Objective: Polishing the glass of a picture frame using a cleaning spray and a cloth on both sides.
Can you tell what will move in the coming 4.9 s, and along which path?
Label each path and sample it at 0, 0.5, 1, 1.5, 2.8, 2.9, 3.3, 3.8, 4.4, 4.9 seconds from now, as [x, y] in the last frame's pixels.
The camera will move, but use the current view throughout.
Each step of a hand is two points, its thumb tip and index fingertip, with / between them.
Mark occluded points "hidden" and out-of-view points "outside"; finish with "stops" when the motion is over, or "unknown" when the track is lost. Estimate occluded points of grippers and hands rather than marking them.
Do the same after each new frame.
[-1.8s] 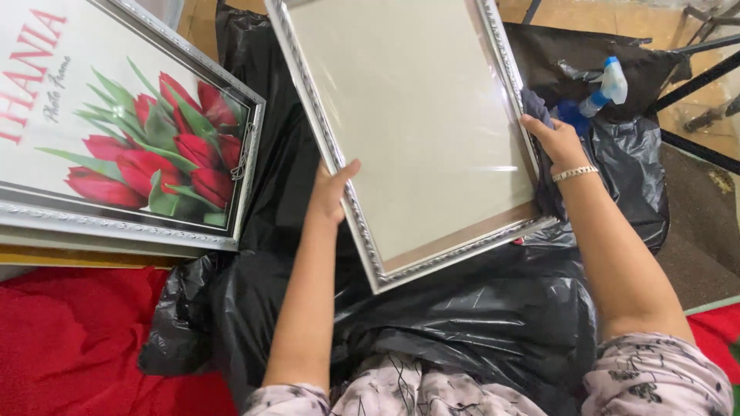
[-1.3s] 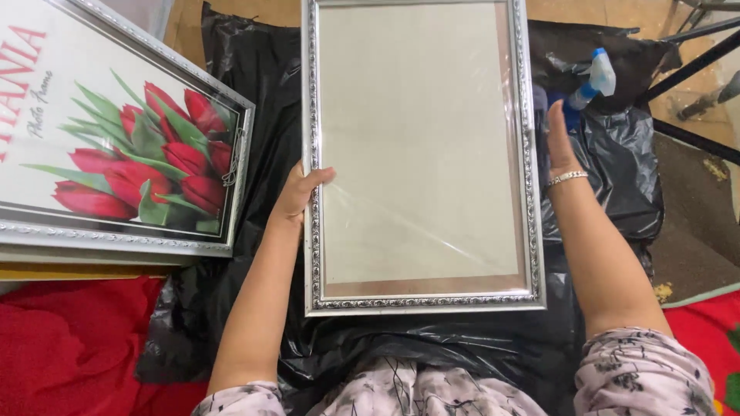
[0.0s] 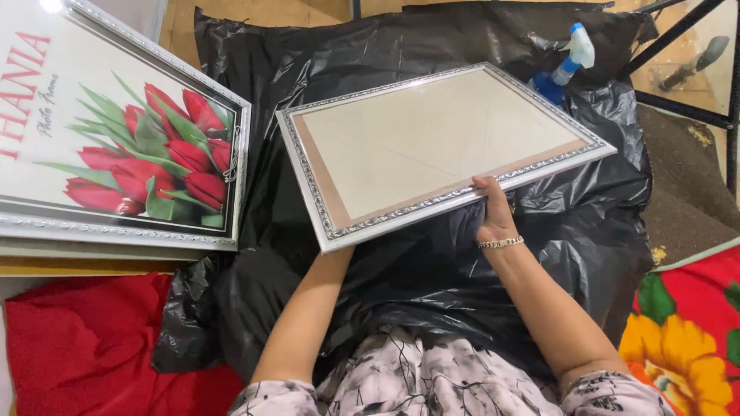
empty silver picture frame: [430, 144] [433, 164] [434, 136] [428, 140] stops
dark blue cloth: [468, 220] [468, 229] [439, 207] [413, 218] [332, 200] [331, 201] [375, 204] [334, 192] [391, 197] [492, 200]
left hand: [301, 186]/[304, 172] [348, 194]/[345, 174] [346, 215]/[346, 190] [343, 207]/[350, 189] [296, 204]/[339, 187] [295, 206]/[337, 188] [295, 209]/[352, 192] [296, 208]/[349, 192] [301, 208]/[355, 198] [299, 207]/[353, 200]
right hand: [475, 181]/[461, 179] [475, 195]/[460, 194] [453, 166]/[442, 164] [430, 180]/[418, 181] [326, 219]/[319, 201] [321, 218]/[315, 198] [390, 222]/[384, 204] [334, 201]/[328, 191] [416, 210]/[389, 195] [535, 217]/[500, 198]

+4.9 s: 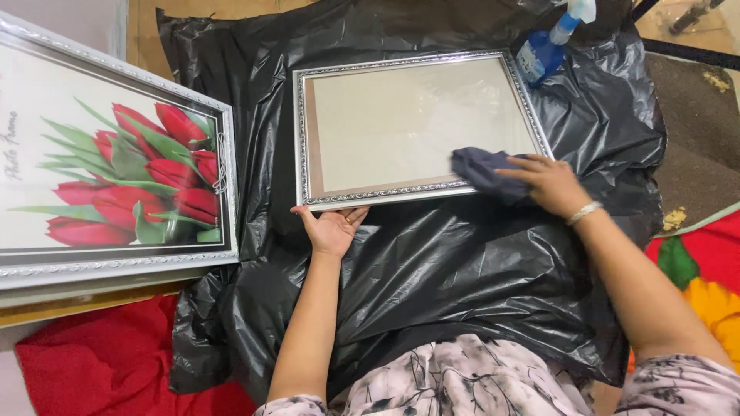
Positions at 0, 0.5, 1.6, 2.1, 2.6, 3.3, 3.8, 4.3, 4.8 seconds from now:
empty silver picture frame: [414, 125] [414, 124] [419, 123] [416, 124] [416, 131] [390, 111] [386, 117] [377, 118] [378, 127]
dark blue cloth: [491, 173] [487, 173] [416, 183] [562, 135] [562, 184] [525, 179] [500, 193] [488, 189] [526, 160]
left hand: [290, 207]/[345, 192] [288, 206]/[342, 190] [294, 206]/[347, 190] [286, 205]/[342, 189] [330, 190]/[330, 193] [282, 154]/[290, 159] [288, 150]/[292, 155] [411, 173]/[420, 180] [414, 188]/[414, 191]
right hand: [538, 186]/[499, 170] [511, 185]/[478, 175] [437, 196]/[402, 186] [547, 116]/[554, 123] [534, 154]/[544, 157] [500, 147]/[511, 151] [483, 152]/[495, 159] [466, 165]/[479, 172] [532, 123]/[529, 137]

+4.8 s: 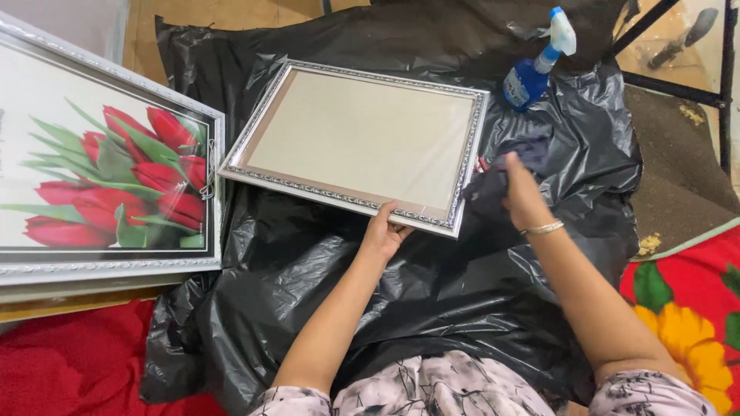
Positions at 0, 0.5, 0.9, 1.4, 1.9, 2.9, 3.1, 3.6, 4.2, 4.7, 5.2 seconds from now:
dark blue cloth: [503, 179] [481, 116] [480, 101] [457, 180] [486, 83] [442, 167] [455, 121] [475, 97] [500, 201] [530, 167] [530, 167]
right hand: [508, 144]/[507, 157] [467, 140]/[482, 141] [470, 115]/[480, 125] [454, 220]/[454, 200] [480, 97]/[486, 92] [454, 181]/[464, 176] [468, 129]/[481, 120] [480, 121]/[482, 111] [518, 198]/[512, 184] [474, 143]/[448, 161] [458, 161]/[450, 168]

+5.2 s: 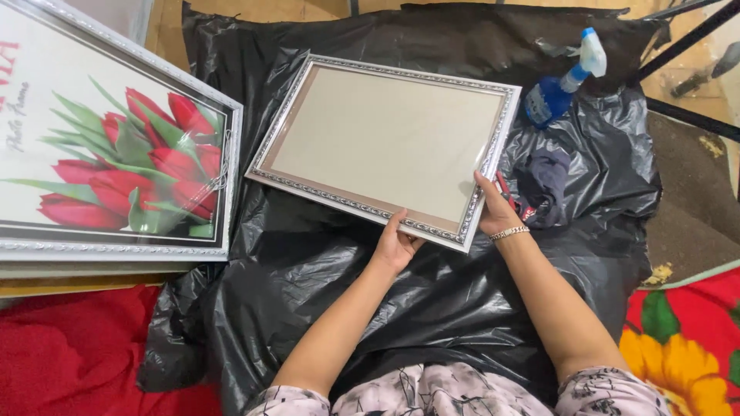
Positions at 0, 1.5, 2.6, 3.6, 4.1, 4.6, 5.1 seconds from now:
empty silver picture frame: [390, 141] [454, 103] [423, 112] [446, 56] outside outside outside
left hand: [404, 210]/[413, 214] [349, 95]/[356, 103] [314, 64]/[323, 85] [321, 55]/[315, 55] outside [334, 55]/[299, 48] [351, 163]/[331, 143]
right hand: [472, 168]/[462, 175] [470, 152]/[481, 149] [411, 136]/[410, 137] [386, 29]/[420, 28] outside outside outside

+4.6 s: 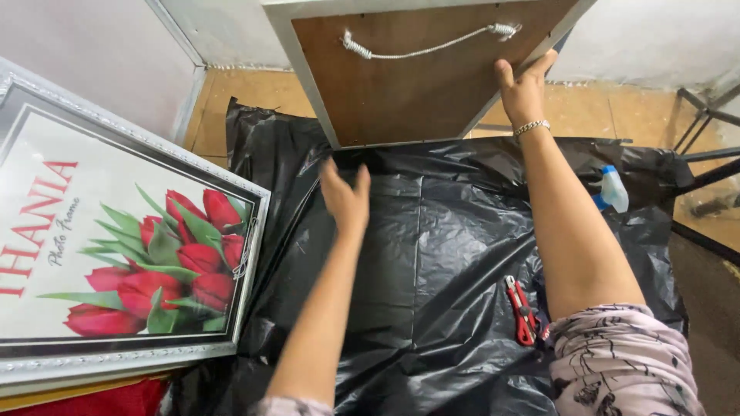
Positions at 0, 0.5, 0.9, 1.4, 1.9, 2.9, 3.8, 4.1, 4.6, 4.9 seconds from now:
empty silver picture frame: [416, 64] [407, 51] [404, 46] [416, 46] [424, 62] stops
silver frame with red tulip print: [116, 237] [116, 237] [116, 237] [116, 237] [116, 237] [116, 237] [107, 236] [108, 233] [137, 235] [144, 231]
left hand: [363, 170]/[330, 160] [369, 258]/[351, 237] [369, 261]/[351, 239] [369, 259]/[352, 236] [372, 259]/[354, 238] [370, 315]/[370, 301] [125, 310]/[87, 346] [112, 322]/[93, 334] [120, 331]/[106, 327] [124, 307]/[117, 299]
right hand: [502, 61]/[535, 51] [489, 8]/[539, 3] outside outside [401, 244]/[405, 223] [430, 309]/[430, 297] [364, 308]/[364, 298] [343, 327]/[343, 321] [299, 314]/[298, 305] [315, 326]/[312, 320]

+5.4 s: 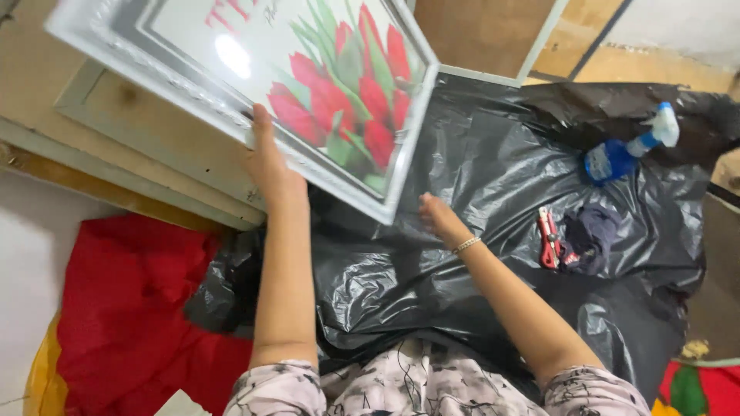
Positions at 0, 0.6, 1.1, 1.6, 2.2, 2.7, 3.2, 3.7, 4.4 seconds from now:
dark blue cloth: [591, 237] [591, 237] [591, 237] [591, 237] [608, 234] stops
silver frame with red tulip print: [283, 64] [452, 158] [453, 174] [447, 178] [448, 173] [451, 175] [449, 175] [456, 179] [453, 181]
red utility knife: [549, 239] hidden hidden [540, 243] [571, 237] stops
left hand: [264, 100]/[253, 112] [404, 177]/[405, 174] [402, 196]/[410, 199] [401, 226]/[413, 233] [402, 222]/[414, 229] [426, 228]/[416, 241] [408, 165]/[392, 167] [381, 206]/[346, 188] [377, 201]/[345, 190]
right hand: [425, 194]/[421, 199] [541, 223]/[536, 234] [541, 220]/[542, 229] [535, 239]/[533, 237] [565, 245]/[590, 242] [513, 234]/[521, 228] [516, 273]/[528, 253] [514, 275]/[529, 254] [555, 244]/[553, 242]

